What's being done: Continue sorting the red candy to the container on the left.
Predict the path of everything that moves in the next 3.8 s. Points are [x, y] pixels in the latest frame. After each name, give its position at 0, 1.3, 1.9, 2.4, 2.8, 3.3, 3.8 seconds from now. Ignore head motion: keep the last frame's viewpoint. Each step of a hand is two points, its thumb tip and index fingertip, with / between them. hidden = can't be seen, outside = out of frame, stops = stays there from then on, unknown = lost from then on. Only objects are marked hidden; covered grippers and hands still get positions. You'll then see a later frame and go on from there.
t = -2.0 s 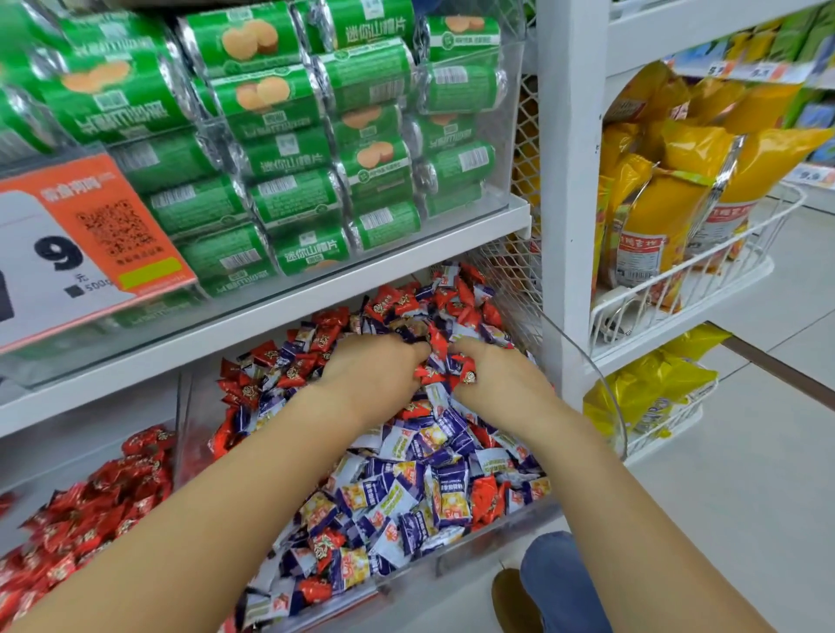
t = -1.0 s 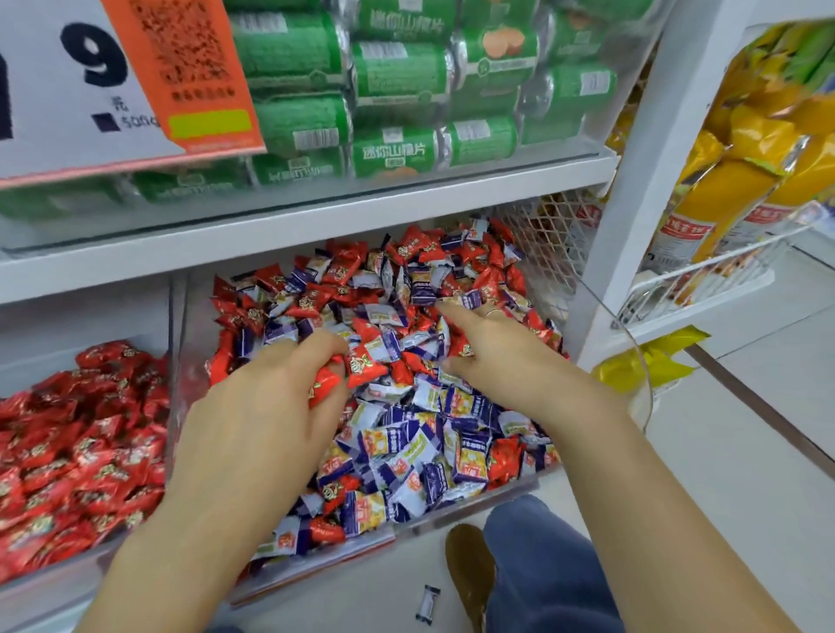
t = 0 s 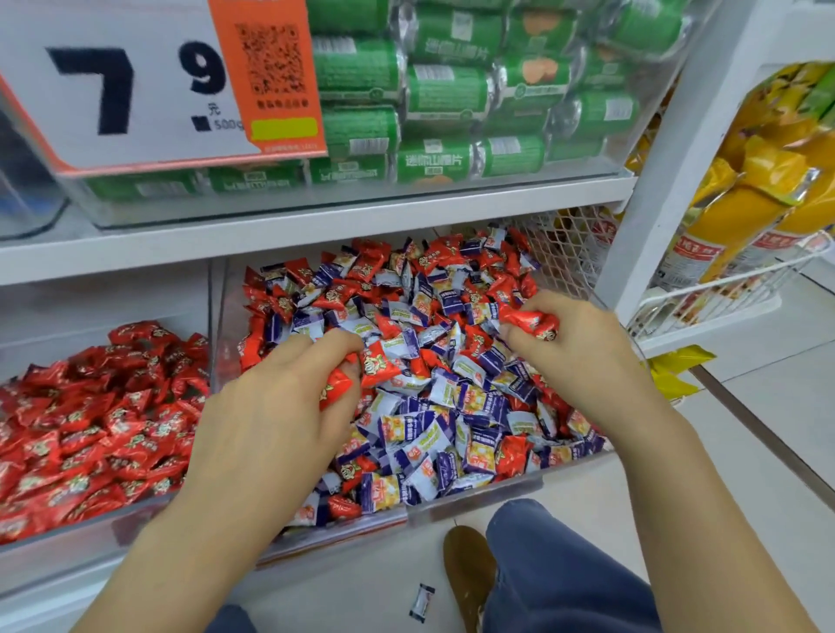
left hand: [357, 363]/[364, 350] [94, 383]/[114, 352] [422, 372]/[419, 341] [374, 360]/[377, 337] [351, 335]/[364, 319] [469, 406]/[468, 374] [413, 320]/[397, 292]
right hand: [498, 320]/[509, 319] [218, 344]/[204, 328] [498, 366]/[538, 325] [437, 342]/[459, 284] [501, 313]/[476, 300] [479, 413]/[474, 360] [531, 355]/[507, 332]

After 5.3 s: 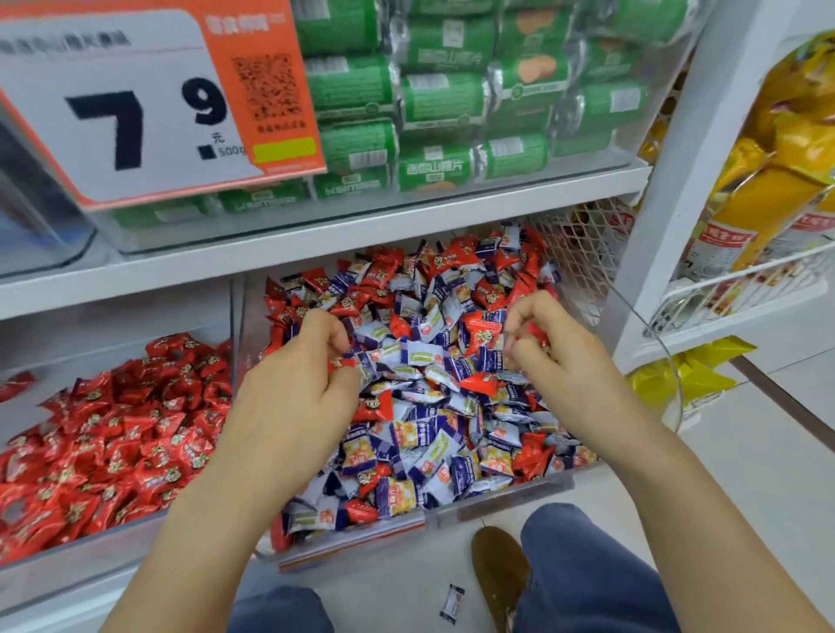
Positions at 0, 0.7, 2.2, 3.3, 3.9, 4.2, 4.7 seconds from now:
handful of red candies: [342, 362] [381, 409] [374, 459] [376, 386] [205, 389] [1, 418] outside
handful of red candies: [532, 335] [514, 371] [528, 315] [557, 403] [440, 348] [136, 393] hidden
purple and white wrapped candy: hidden hidden hidden [404, 377] [253, 349] [62, 381] [40, 411]
left hand: [350, 355]/[351, 347] [421, 416]/[394, 366] [393, 452]/[380, 435] [390, 380]/[381, 366] [236, 385]/[226, 367] [51, 409]/[20, 400] [16, 425]/[4, 415]
right hand: [512, 329]/[502, 335] [487, 386]/[491, 359] [511, 315]/[519, 296] [516, 415]/[540, 417] [411, 321]/[398, 331] [83, 399]/[80, 413] [19, 442]/[73, 377]

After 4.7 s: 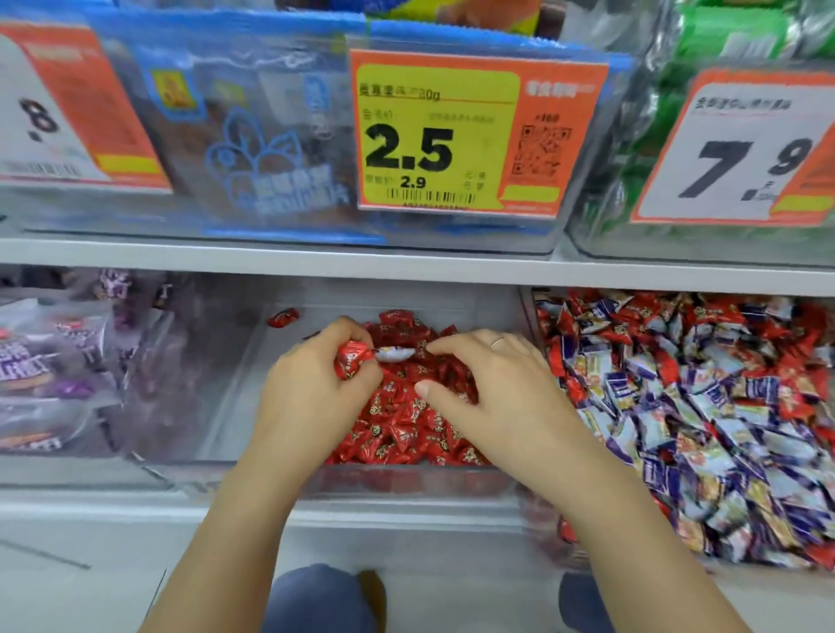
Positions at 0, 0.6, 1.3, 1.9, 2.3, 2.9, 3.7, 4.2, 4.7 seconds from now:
purple and white wrapped candy: [394, 354] [534, 351] hidden hidden hidden hidden hidden hidden hidden
handful of red candies: hidden hidden hidden hidden hidden hidden hidden [808, 488] outside
left hand: [375, 358]/[374, 349] [491, 368]/[491, 345] [642, 352]/[636, 304] [697, 308]/[633, 283] [771, 400]/[738, 383] outside/[829, 312] [763, 447]/[735, 419] [735, 375]/[747, 364] [741, 450]/[711, 424]
right hand: [413, 377]/[422, 334] [526, 358]/[530, 345] [789, 406]/[793, 377] [822, 455]/[812, 421] outside outside outside [784, 482]/[793, 467] outside/[830, 433]

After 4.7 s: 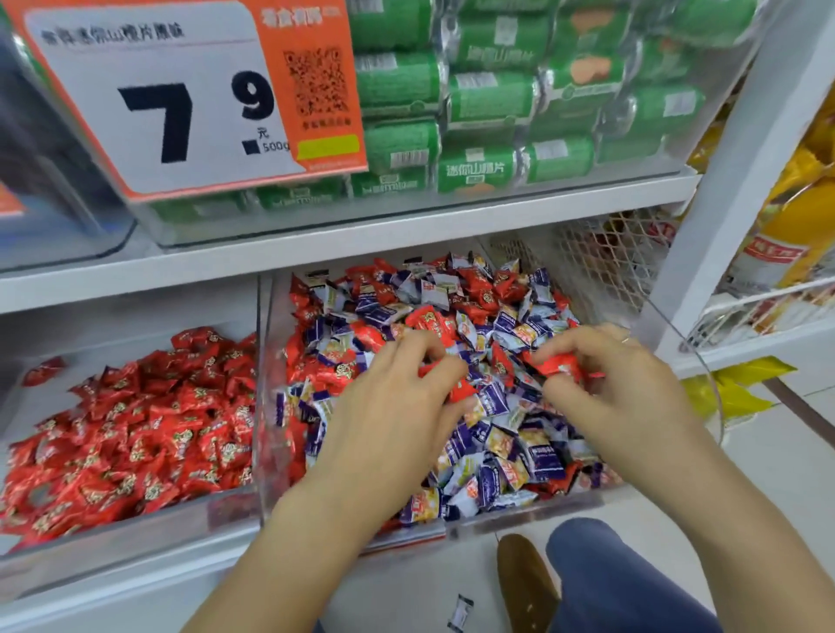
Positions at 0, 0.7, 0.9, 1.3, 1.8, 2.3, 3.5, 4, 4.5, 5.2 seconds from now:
handful of red candies: [450, 384] [376, 348] [377, 327] [347, 357] [341, 393] [351, 404] hidden hidden [305, 371] [62, 398]
handful of red candies: [558, 367] [513, 348] [502, 327] [448, 337] [528, 326] [595, 317] [665, 329] [631, 335] [602, 341] [235, 347]
left hand: [472, 400]/[453, 379] [410, 341]/[357, 321] [391, 328]/[366, 336] [344, 382]/[332, 385] [365, 399]/[355, 383] [409, 424]/[370, 331] unknown
right hand: [544, 375]/[531, 364] [475, 333]/[500, 351] [465, 314]/[458, 293] [419, 339]/[430, 308] [515, 320]/[514, 324] [567, 316]/[589, 348] [630, 290]/[636, 326] unknown

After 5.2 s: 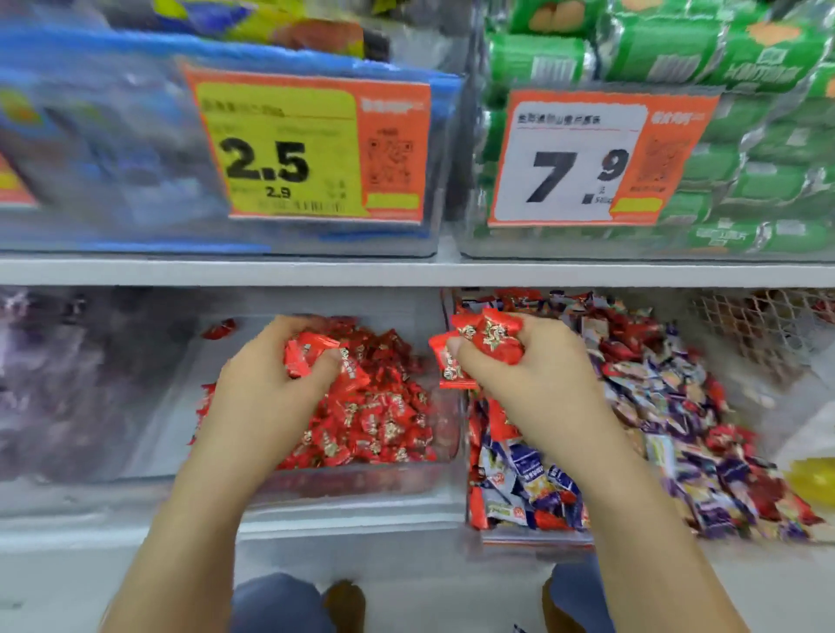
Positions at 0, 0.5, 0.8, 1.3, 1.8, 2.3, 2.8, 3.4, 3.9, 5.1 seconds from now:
handful of red candies: hidden hidden hidden hidden hidden [530, 395] [529, 361] [554, 395] [559, 355] [619, 400]
handful of red candies: hidden hidden hidden hidden hidden hidden hidden [655, 447] [772, 392] [759, 442]
left hand: [339, 348]/[335, 324] [265, 339]/[241, 317] [352, 352]/[344, 325] [535, 361]/[538, 315] [494, 411]/[502, 390] [511, 412]/[518, 401] [541, 365]/[534, 355] [584, 383]/[543, 355] [572, 356]/[552, 348] [642, 400]/[607, 378]
right hand: [450, 335]/[481, 370] [335, 390]/[336, 338] [465, 378]/[448, 356] [713, 413]/[692, 401] [764, 471]/[762, 459] [689, 408]/[725, 416] [547, 388]/[545, 337] [636, 465]/[633, 418] [744, 368]/[757, 381] [782, 454]/[735, 419]

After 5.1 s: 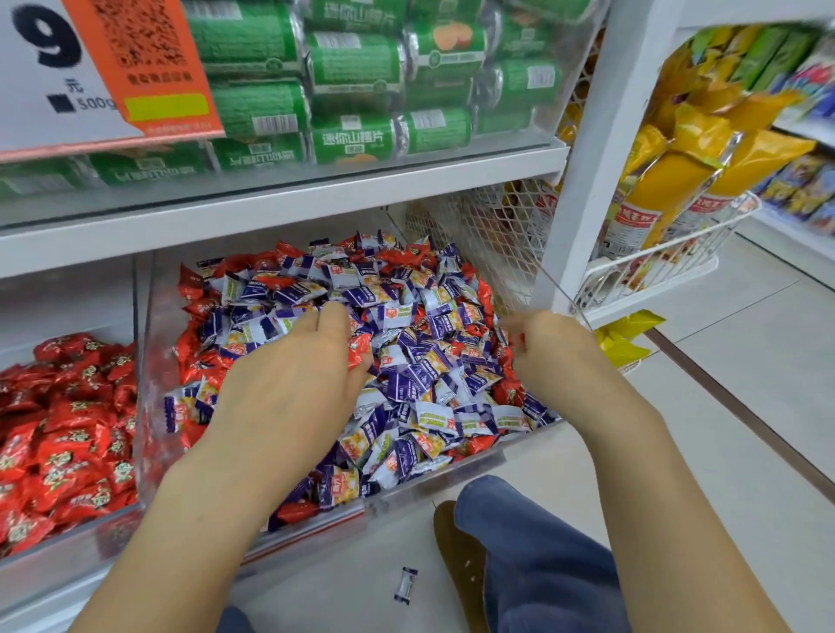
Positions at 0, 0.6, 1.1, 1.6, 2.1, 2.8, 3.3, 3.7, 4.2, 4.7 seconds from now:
handful of red candies: [357, 348] [348, 361] [298, 336] [218, 349] [275, 370] [184, 369] [105, 367] outside hidden hidden
handful of red candies: [515, 342] [480, 332] [442, 322] [439, 315] [522, 392] [504, 377] [426, 320] outside hidden hidden
left hand: [377, 342]/[343, 327] [372, 351]/[342, 336] [323, 327]/[318, 302] [271, 329]/[230, 343] [320, 365]/[289, 362] [378, 356]/[425, 330] [206, 354]/[197, 302] outside outside [172, 372]/[170, 328]
right hand: [529, 348]/[498, 326] [510, 387]/[505, 383] [404, 326]/[422, 326] [408, 318]/[402, 314] [480, 422]/[520, 421] [492, 384]/[524, 384] [386, 321]/[412, 340] outside [197, 394]/[172, 398] [151, 317]/[160, 299]

